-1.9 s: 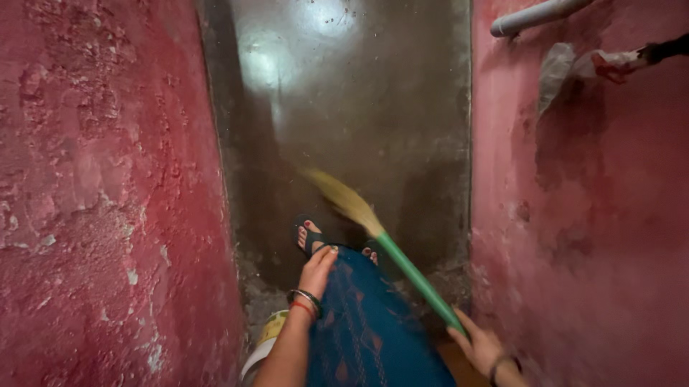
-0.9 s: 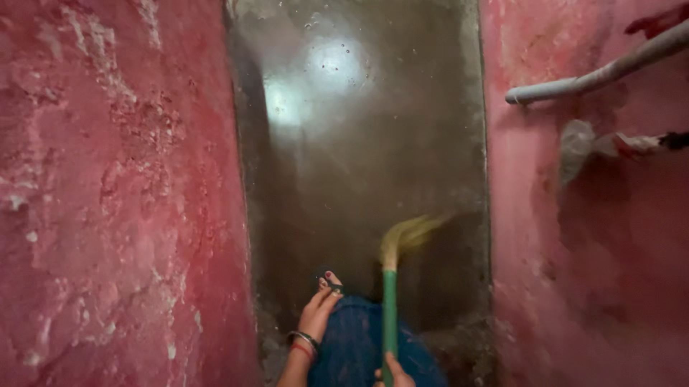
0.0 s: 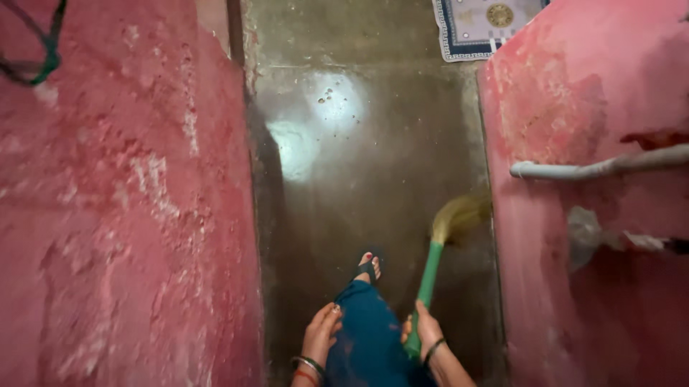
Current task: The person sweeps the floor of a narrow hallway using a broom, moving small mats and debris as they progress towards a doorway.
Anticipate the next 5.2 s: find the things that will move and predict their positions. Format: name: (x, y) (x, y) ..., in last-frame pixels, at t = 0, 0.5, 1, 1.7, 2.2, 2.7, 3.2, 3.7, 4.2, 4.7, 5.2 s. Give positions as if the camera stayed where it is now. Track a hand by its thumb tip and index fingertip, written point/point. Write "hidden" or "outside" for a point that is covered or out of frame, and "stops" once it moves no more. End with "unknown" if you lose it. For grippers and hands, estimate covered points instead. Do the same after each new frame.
grass broom with green handle: (434, 254) (414, 146) (429, 125) (347, 197) (398, 129) (398, 166) (375, 186) (331, 94) (350, 214) (335, 49) (364, 146)
left hand: (335, 309)/(335, 305) (335, 255)/(331, 253) (330, 239)/(327, 241) (316, 224)/(307, 223) (318, 226)/(310, 229) (321, 221)/(312, 220) (318, 220)/(310, 222) (314, 213)/(307, 219) (313, 207)/(306, 209) (339, 175)/(327, 181) (326, 166)/(315, 174)
right hand: (420, 300)/(410, 318) (422, 226)/(420, 241) (430, 184)/(437, 202) (344, 267)/(337, 284) (384, 207)/(373, 223) (386, 230)/(381, 244) (354, 257)/(347, 278) (341, 158)/(337, 177) (414, 269)/(430, 272) (365, 116)/(378, 131) (410, 205)/(425, 211)

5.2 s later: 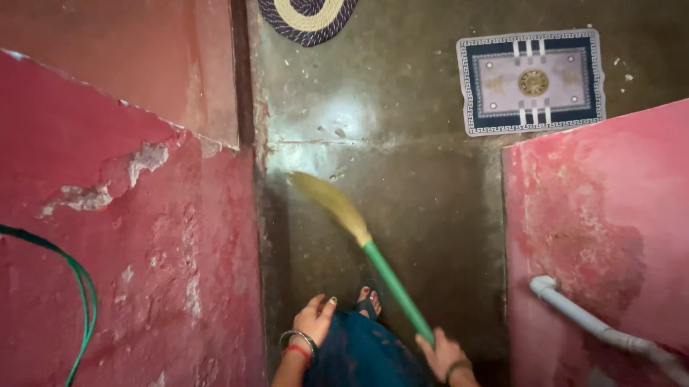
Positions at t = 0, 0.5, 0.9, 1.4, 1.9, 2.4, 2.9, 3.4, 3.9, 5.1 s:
grass broom with green handle: (374, 254) (325, 174) (321, 150) (307, 107) (327, 137) (377, 119) (424, 131) (401, 182) (398, 131) (351, 168)
left hand: (332, 302)/(321, 297) (348, 280)/(336, 277) (321, 243)/(317, 247) (314, 223)/(312, 227) (320, 214)/(310, 217) (330, 203)/(320, 205) (323, 204)/(309, 206) (334, 203)/(324, 205) (330, 221)/(317, 219) (331, 198)/(287, 176)
right hand: (418, 337)/(434, 337) (368, 266)/(380, 273) (339, 221)/(341, 241) (323, 169)/(322, 190) (363, 205)/(373, 206) (424, 199)/(440, 208) (479, 195)/(499, 197) (491, 222)/(509, 220) (472, 200)/(492, 202) (416, 217)/(435, 219)

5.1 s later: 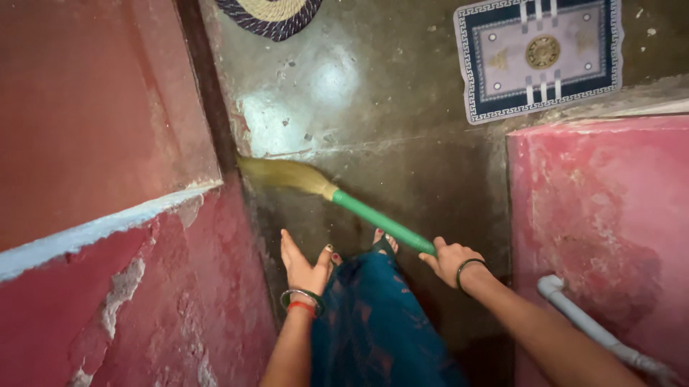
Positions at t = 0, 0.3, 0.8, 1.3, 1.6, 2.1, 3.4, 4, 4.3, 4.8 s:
grass broom with green handle: (347, 201) (394, 153) (393, 141) (425, 137) (412, 88) (371, 155) outside outside outside outside
left hand: (329, 249)/(279, 230) (329, 241)/(276, 219) (336, 241)/(290, 220) (341, 237)/(309, 220) (343, 238)/(313, 226) (325, 204)/(298, 188) (356, 137)/(328, 124) (400, 81)/(358, 64) (408, 63)/(369, 51) outside
right hand: (421, 255)/(440, 250) (452, 226)/(472, 227) (437, 237)/(455, 240) (456, 216)/(473, 221) (426, 197)/(421, 218) (369, 230)/(356, 253) (449, 66)/(434, 97) (463, 11)/(449, 44) (466, 57)/(449, 84) outside

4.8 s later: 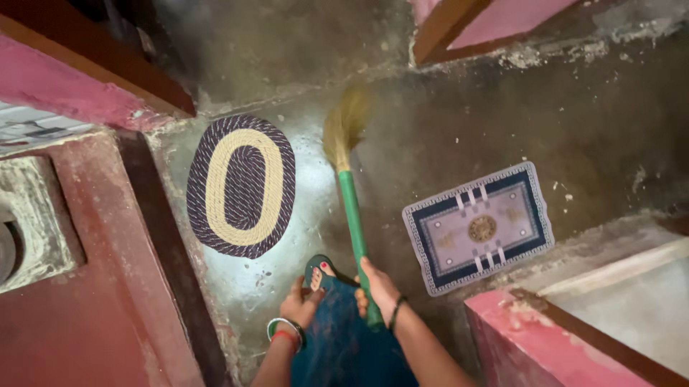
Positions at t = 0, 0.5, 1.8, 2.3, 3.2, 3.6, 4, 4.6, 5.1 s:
grass broom with green handle: (347, 187) (330, 214) (426, 100) (391, 40) (392, 189) (391, 108) (429, 176) (410, 90) (419, 46)
left hand: (323, 290)/(300, 275) (311, 260)/(291, 250) (428, 166)/(399, 164) (369, 197)/(342, 203) (449, 276)/(426, 285) (443, 238)/(419, 253) (480, 195)/(450, 212) (456, 162)/(427, 176) (455, 168)/(425, 193)
right hand: (366, 260)/(359, 281) (346, 281)/(339, 306) (450, 154)/(446, 180) (444, 113)/(450, 126) (481, 177)/(485, 155) (495, 120)/(509, 102) (517, 150)/(523, 132) (520, 96)/(529, 81) (496, 67)/(513, 70)

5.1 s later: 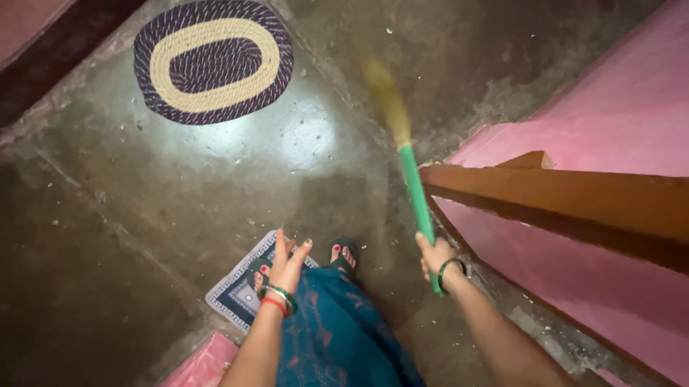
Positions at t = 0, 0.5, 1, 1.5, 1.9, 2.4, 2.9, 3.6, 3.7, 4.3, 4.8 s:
grass broom with green handle: (408, 159) (301, 282) (401, 160) (230, 298) (225, 220) (157, 324) (129, 198) (108, 209) (113, 178) (88, 117) (95, 131)
left hand: (307, 244)/(277, 231) (304, 245)/(268, 232) (293, 259)/(255, 246) (269, 273)/(235, 260) (241, 281)/(208, 270) (181, 308)/(157, 304) (148, 309)/(145, 303) (150, 289)/(132, 297) (142, 266)/(125, 274) (129, 112)/(124, 113) (150, 98)/(137, 109)
right hand: (418, 236)/(424, 252) (354, 313)/(372, 302) (417, 241)/(429, 257) (308, 320)/(326, 302) (302, 292)/(326, 283) (230, 323)/(251, 300) (191, 255)/(224, 247) (183, 233)/(213, 220) (187, 212)/(217, 201) (184, 144)/(202, 134) (183, 157)/(200, 153)

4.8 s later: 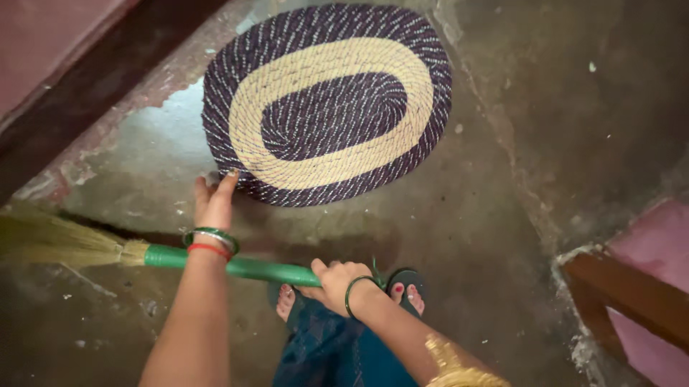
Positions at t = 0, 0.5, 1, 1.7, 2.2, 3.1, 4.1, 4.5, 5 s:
grass broom with green handle: (159, 256) (141, 270) (206, 336) (492, 178) (412, 201) (441, 211) (372, 313) (500, 275) (447, 340)
oval purple and cream braided mat: (332, 112) (343, 112) (370, 99) (277, 331) outside outside outside outside outside
left hand: (233, 173)/(200, 175) (276, 164)/(259, 168) (329, 146)/(318, 141) outside outside outside outside outside outside
right hand: (304, 292)/(320, 273) (280, 329)/(299, 292) outside/(388, 381) (534, 344)/(534, 353) (423, 369)/outside (414, 370)/outside outside outside outside

